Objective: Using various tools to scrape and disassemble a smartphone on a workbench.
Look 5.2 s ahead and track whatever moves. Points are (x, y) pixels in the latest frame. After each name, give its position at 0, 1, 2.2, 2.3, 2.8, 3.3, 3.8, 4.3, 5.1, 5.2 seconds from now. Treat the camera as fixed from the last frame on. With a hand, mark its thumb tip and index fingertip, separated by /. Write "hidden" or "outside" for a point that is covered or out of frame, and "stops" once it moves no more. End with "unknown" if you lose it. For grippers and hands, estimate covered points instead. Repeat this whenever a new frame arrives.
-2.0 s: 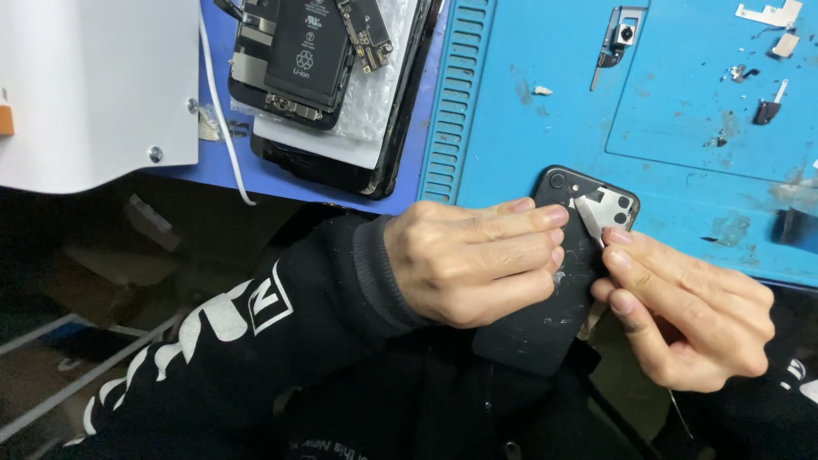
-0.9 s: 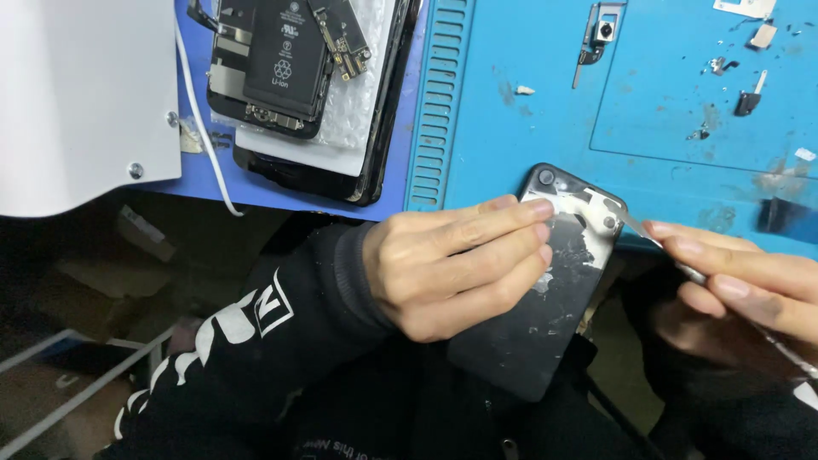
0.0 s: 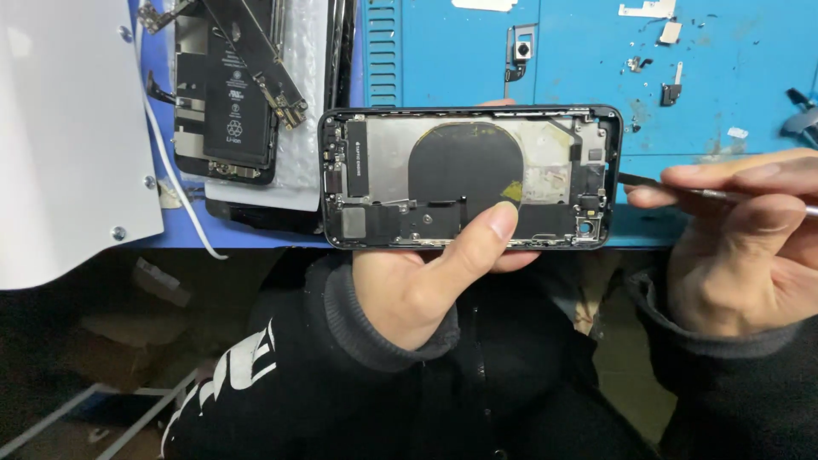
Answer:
black phone housing with cracked back glass: (470, 178) (483, 191) (552, 292) (551, 293) (512, 285) (503, 286) (507, 287) (505, 293) (506, 297) (519, 299)
metal pry tool with flat blade: (767, 202) (672, 306) (703, 244) (702, 246) (738, 211) (705, 232) (720, 249) (712, 231) (754, 207) (725, 228)
left hand: (502, 216)/(515, 175) (520, 223)/(527, 147) (519, 300)/(564, 278) (522, 299)/(561, 276) (491, 296)/(526, 268) (484, 274)/(518, 255) (495, 273)/(524, 261) (482, 275)/(519, 263) (491, 276)/(527, 254) (498, 269)/(536, 242)
right hand: (731, 214)/(714, 200) (613, 246)/(607, 211) (663, 212)/(648, 200) (668, 213)/(654, 207) (762, 253)/(726, 192) (651, 203)/(661, 214) (668, 232)/(643, 222) (648, 219)/(618, 221) (710, 241)/(702, 224) (659, 254)/(675, 205)

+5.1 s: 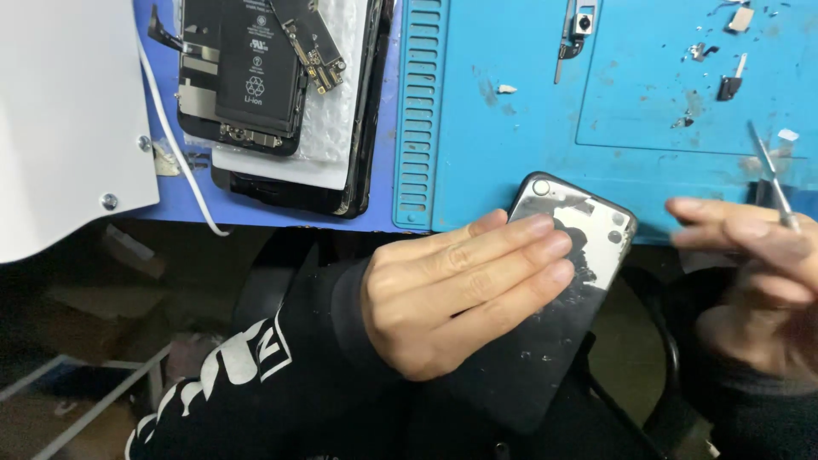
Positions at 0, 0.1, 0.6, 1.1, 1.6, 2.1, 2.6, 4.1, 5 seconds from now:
black phone housing with cracked back glass: (539, 307) (555, 310) (612, 268) (614, 254) (520, 209) (495, 203) (493, 206) (534, 274) (514, 231)
metal pry tool with flat blade: (787, 217) (771, 240) (790, 249) (794, 286) (652, 294) (812, 265) (785, 241) (763, 261) (787, 217)
left hand: (521, 281)/(567, 261) (531, 274)/(580, 249) (591, 257)/(577, 95) (567, 284)/(607, 176) (610, 202)/(566, 103) (564, 188)/(505, 135) (566, 189)/(499, 143) (592, 235)/(528, 247) (585, 214)/(516, 171)
right hand: (736, 250)/(728, 231) (692, 263)/(716, 212) (721, 233)/(726, 205) (748, 252)/(746, 229) (607, 273)/(609, 242) (784, 254)/(760, 208) (703, 196)/(753, 218) (681, 201)/(718, 235) (732, 193)/(755, 235)

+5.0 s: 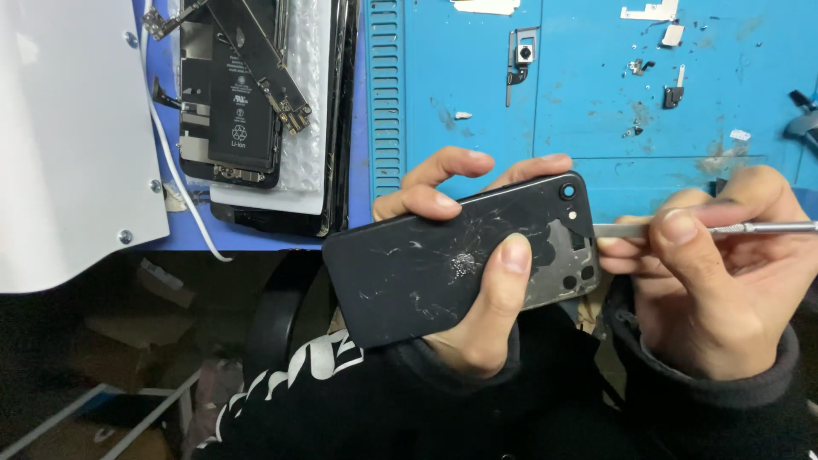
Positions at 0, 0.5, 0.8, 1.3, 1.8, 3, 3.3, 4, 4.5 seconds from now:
black phone housing with cracked back glass: (460, 259) (471, 243) (470, 241) (467, 242) (468, 240) (475, 249) (475, 248) (472, 244) (470, 252)
metal pry tool with flat blade: (729, 229) (733, 226) (731, 216) (724, 212) (725, 212) (746, 205) stops
left hand: (521, 241)/(457, 207) (522, 233)/(473, 187) (523, 234)/(475, 190) (519, 232)/(474, 190) (524, 229)/(477, 187) (537, 238)/(480, 195) (533, 239)/(479, 196) (527, 233)/(480, 193) (532, 243)/(477, 203)
right hand: (676, 209)/(705, 246) (676, 212)/(709, 241) (678, 209)/(712, 230) (676, 202)/(710, 223) (671, 200)/(713, 218) (684, 196)/(720, 221) (684, 196)/(721, 214) (677, 199)/(718, 211) (688, 187)/(712, 216)

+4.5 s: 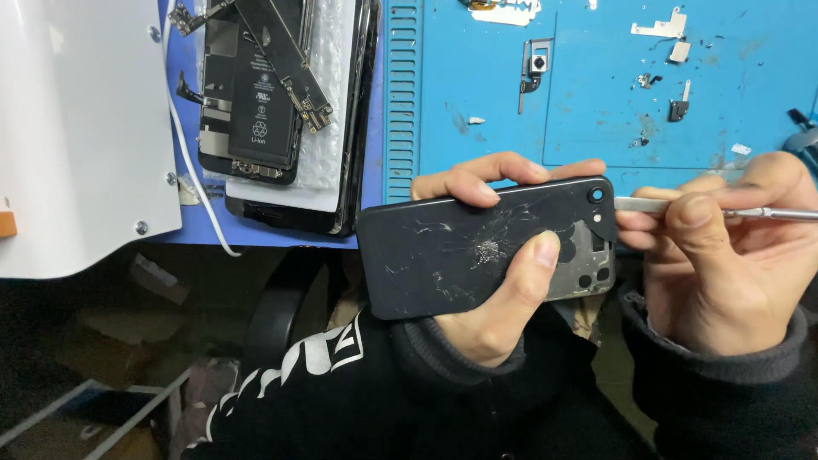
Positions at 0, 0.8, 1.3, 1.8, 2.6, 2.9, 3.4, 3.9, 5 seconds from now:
black phone housing with cracked back glass: (487, 249) (485, 245) (490, 244) (488, 240) (484, 212) (484, 204) (500, 192) (505, 193) (495, 197)
metal pry tool with flat blade: (744, 212) (736, 199) (745, 200) (745, 198) (732, 194) (734, 195) (736, 199) (735, 201) (727, 196)
left hand: (548, 242)/(496, 202) (543, 242)/(503, 201) (551, 246)/(512, 199) (546, 251)/(512, 199) (540, 238)/(536, 182) (545, 233)/(541, 173) (563, 223)/(565, 168) (568, 229)/(570, 178) (555, 219)/(555, 169)
right hand: (693, 196)/(715, 225) (688, 190)/(716, 217) (698, 190)/(717, 217) (704, 186)/(720, 203) (684, 192)/(709, 211) (684, 200)/(716, 213) (684, 208)/(708, 219) (686, 204)/(708, 215) (672, 200)/(705, 212)

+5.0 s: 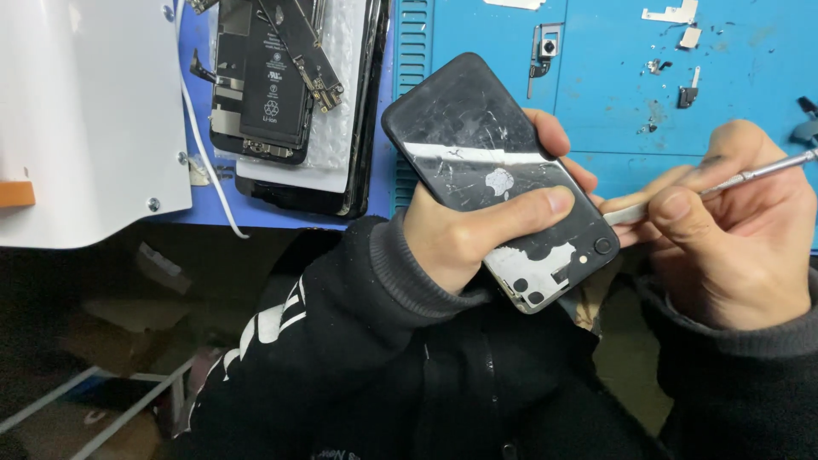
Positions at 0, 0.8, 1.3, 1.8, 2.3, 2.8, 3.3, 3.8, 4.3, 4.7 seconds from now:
black phone housing with cracked back glass: (500, 183) (501, 181) (517, 182) (538, 160) (535, 111) (531, 107) (536, 110) (515, 99) stops
metal pry tool with flat blade: (723, 185) (721, 181) (732, 180) (753, 185) (738, 163) (751, 172) (743, 174) (748, 175) stops
left hand: (557, 203)/(558, 155) (559, 194)/(558, 153) (569, 199)/(578, 161) (590, 189)/(569, 112) (546, 139)/(534, 62) (522, 121)/(541, 70) (531, 119)/(542, 87) (520, 111)/(529, 86) (522, 114)/(534, 77) (519, 116)/(529, 68)
right hand: (670, 189)/(702, 202) (669, 188)/(698, 206) (673, 205)/(701, 205) (681, 197)/(723, 200) (656, 176)/(706, 162) (716, 171)/(742, 170) (711, 175)/(726, 179) (712, 171)/(716, 170) (712, 177)/(726, 170) (707, 180)/(728, 174)

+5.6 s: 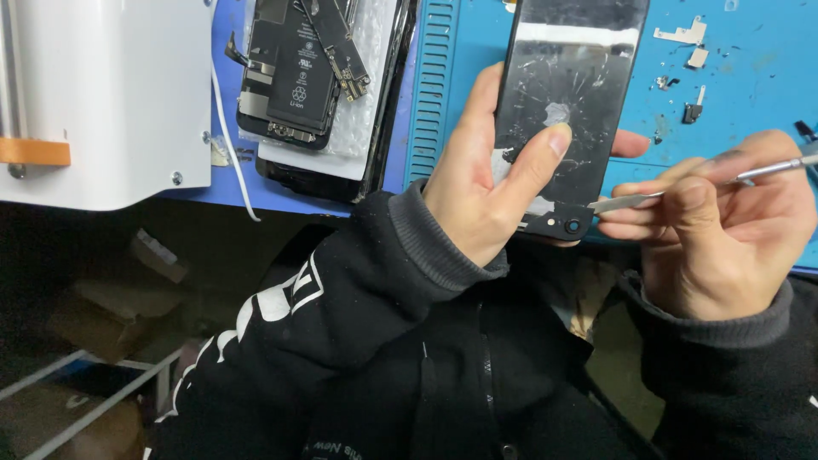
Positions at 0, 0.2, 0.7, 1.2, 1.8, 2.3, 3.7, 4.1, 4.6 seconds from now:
black phone housing with cracked back glass: (562, 118) (566, 118) (573, 117) (617, 103) (586, 120) (577, 117) (584, 116) (585, 117) (591, 121)
metal pry tool with flat blade: (729, 180) (725, 180) (713, 151) (716, 170) (704, 181) (697, 176) (686, 172) stops
left hand: (561, 133)/(567, 88) (564, 133)/(581, 66) (571, 125)/(579, 68) (589, 147)/(583, 101) (572, 120)/(586, 74) (564, 120)/(581, 83) (575, 120)/(565, 85) (575, 123)/(564, 85) (576, 126)/(572, 89)
right hand: (693, 172)/(711, 180) (692, 174)/(709, 185) (682, 155)/(694, 156) (674, 170)/(694, 170) (732, 175)/(730, 171) (714, 167)/(714, 178) (697, 166)/(703, 175) (696, 165)/(704, 172) (686, 175)/(698, 190)

